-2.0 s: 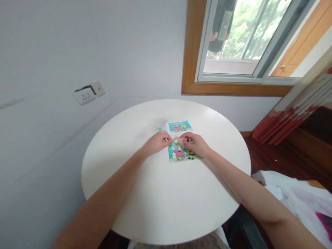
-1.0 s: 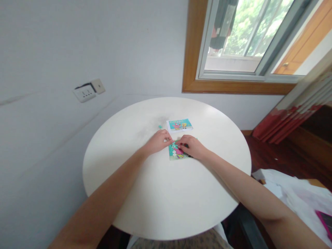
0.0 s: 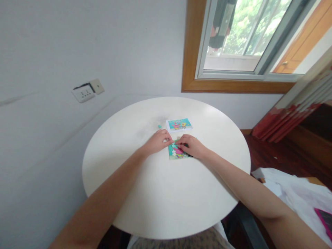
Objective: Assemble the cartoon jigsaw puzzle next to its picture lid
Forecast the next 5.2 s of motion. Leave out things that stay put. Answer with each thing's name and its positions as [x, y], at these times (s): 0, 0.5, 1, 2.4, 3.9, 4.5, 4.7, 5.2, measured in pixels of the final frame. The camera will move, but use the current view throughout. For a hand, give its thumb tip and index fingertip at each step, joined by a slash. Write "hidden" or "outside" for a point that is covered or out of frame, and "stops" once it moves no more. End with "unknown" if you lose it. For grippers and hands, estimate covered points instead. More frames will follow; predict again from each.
left hand: [173, 142]/[171, 143] [173, 143]/[171, 143] [170, 140]/[169, 141] [169, 144]/[169, 142] [176, 160]/[178, 139] [175, 159]/[179, 141] [176, 155]/[178, 138] [154, 135]/[157, 134]
right hand: [180, 146]/[175, 145] [180, 147]/[174, 146] [180, 147]/[175, 146] [185, 141]/[179, 137] [199, 156]/[190, 137] [197, 156]/[190, 137] [198, 155]/[190, 137] [196, 139]/[192, 132]

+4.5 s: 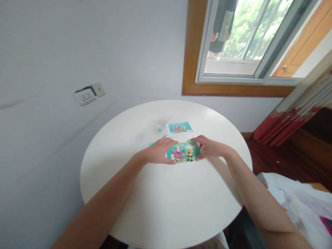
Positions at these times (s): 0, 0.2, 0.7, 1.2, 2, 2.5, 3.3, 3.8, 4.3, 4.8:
small teal jigsaw piece: [151, 145] [151, 145] [151, 145] [151, 145] [151, 145] [151, 145] [154, 141] [155, 139] hidden hidden
left hand: [175, 164]/[179, 144] [176, 159]/[178, 142] [154, 138]/[157, 137] [150, 145]/[152, 141] [151, 141]/[153, 139] [148, 147]/[150, 142] [153, 142]/[152, 141] [153, 140]/[155, 139] [154, 144]/[157, 142] [157, 144]/[157, 144]
right hand: [197, 160]/[190, 141] [198, 160]/[190, 140] [197, 143]/[192, 136] [195, 142]/[190, 137] [193, 143]/[188, 138] [193, 143]/[188, 138] [193, 143]/[188, 138] [194, 142]/[189, 138] [193, 141]/[188, 138] [165, 144]/[162, 141]

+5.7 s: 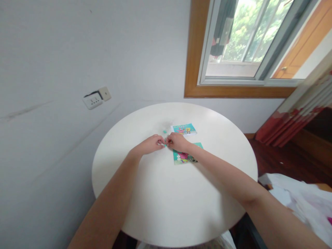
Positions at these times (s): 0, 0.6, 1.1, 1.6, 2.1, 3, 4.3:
small teal jigsaw piece: [164, 145] [165, 144] [166, 149] [166, 150] [166, 148] [186, 142] [194, 145]
left hand: [163, 146]/[164, 144] [162, 146]/[163, 144] [160, 149]/[163, 145] [162, 148]/[163, 146] [164, 150]/[164, 151] [185, 142]/[185, 143] [186, 154]/[190, 149]
right hand: [169, 143]/[167, 144] [168, 144]/[166, 145] [169, 147]/[166, 147] [171, 149]/[167, 149] [170, 147]/[167, 147] [187, 142]/[189, 147] [194, 145]/[198, 148]

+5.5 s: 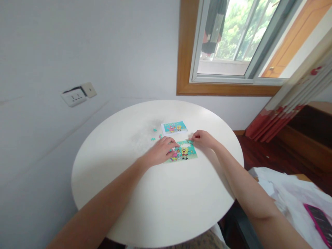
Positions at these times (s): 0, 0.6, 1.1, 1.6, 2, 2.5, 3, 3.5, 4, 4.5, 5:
small teal jigsaw piece: [191, 140] [187, 142] [177, 142] [174, 141] [173, 142] [177, 142] [182, 139] [176, 145] [176, 145] [184, 137] [180, 142]
left hand: [176, 153]/[180, 148] [174, 152]/[179, 148] [169, 145]/[173, 144] [172, 142]/[170, 143] [172, 142]/[171, 145] [171, 145]/[171, 145] [171, 145]/[171, 144] [167, 150]/[166, 150] [168, 152]/[166, 154] [167, 148]/[166, 149] [174, 143]/[174, 144]
right hand: [192, 139]/[196, 143] [187, 142]/[193, 145] [179, 141]/[182, 145] [176, 140]/[180, 147] [176, 142]/[178, 147] [180, 141]/[180, 145] [184, 137]/[183, 141] [179, 146]/[177, 148] [179, 147]/[177, 149] [186, 137]/[184, 139] [183, 142]/[184, 146]

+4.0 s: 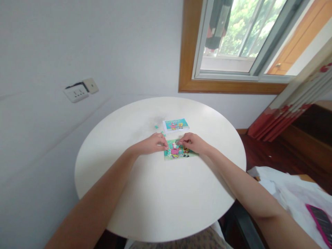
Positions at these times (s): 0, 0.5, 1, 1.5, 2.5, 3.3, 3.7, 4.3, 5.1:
small teal jigsaw piece: [177, 142] [185, 134] [181, 139] [181, 139] [190, 142] [190, 138] [186, 139] [184, 134] [185, 138]
left hand: [169, 149]/[168, 150] [168, 144]/[167, 146] [175, 140]/[175, 141] [176, 138]/[177, 140] [179, 147]/[183, 141] [179, 148]/[184, 142] [183, 144]/[183, 144] [182, 144]/[183, 142] [181, 150]/[186, 146]
right hand: [181, 144]/[178, 146] [188, 134]/[185, 136] [184, 139]/[185, 144] [182, 140]/[185, 145] [192, 143]/[193, 146] [192, 142]/[193, 146] [188, 143]/[190, 146] [185, 134]/[186, 138] [188, 140]/[188, 142]

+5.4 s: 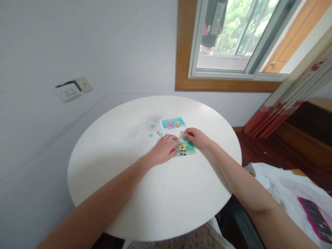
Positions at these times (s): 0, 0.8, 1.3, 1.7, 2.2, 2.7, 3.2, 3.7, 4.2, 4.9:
small teal jigsaw piece: [150, 135] [150, 135] [150, 135] [150, 135] [150, 135] [149, 135] [149, 135] [153, 134] [168, 138] [170, 142]
left hand: [177, 149]/[183, 144] [177, 149]/[183, 143] [148, 132]/[152, 131] [149, 137]/[149, 134] [148, 137]/[149, 135] [149, 137]/[150, 136] [149, 137]/[149, 134] [153, 135]/[152, 136] [169, 138]/[169, 139] [170, 143]/[172, 140]
right hand: [186, 136]/[184, 138] [185, 137]/[186, 142] [187, 132]/[185, 136] [187, 134]/[185, 138] [166, 136]/[164, 135] [154, 136]/[155, 134] [154, 136]/[154, 134] [157, 133]/[156, 134] [171, 139]/[173, 145] [172, 144]/[174, 146]

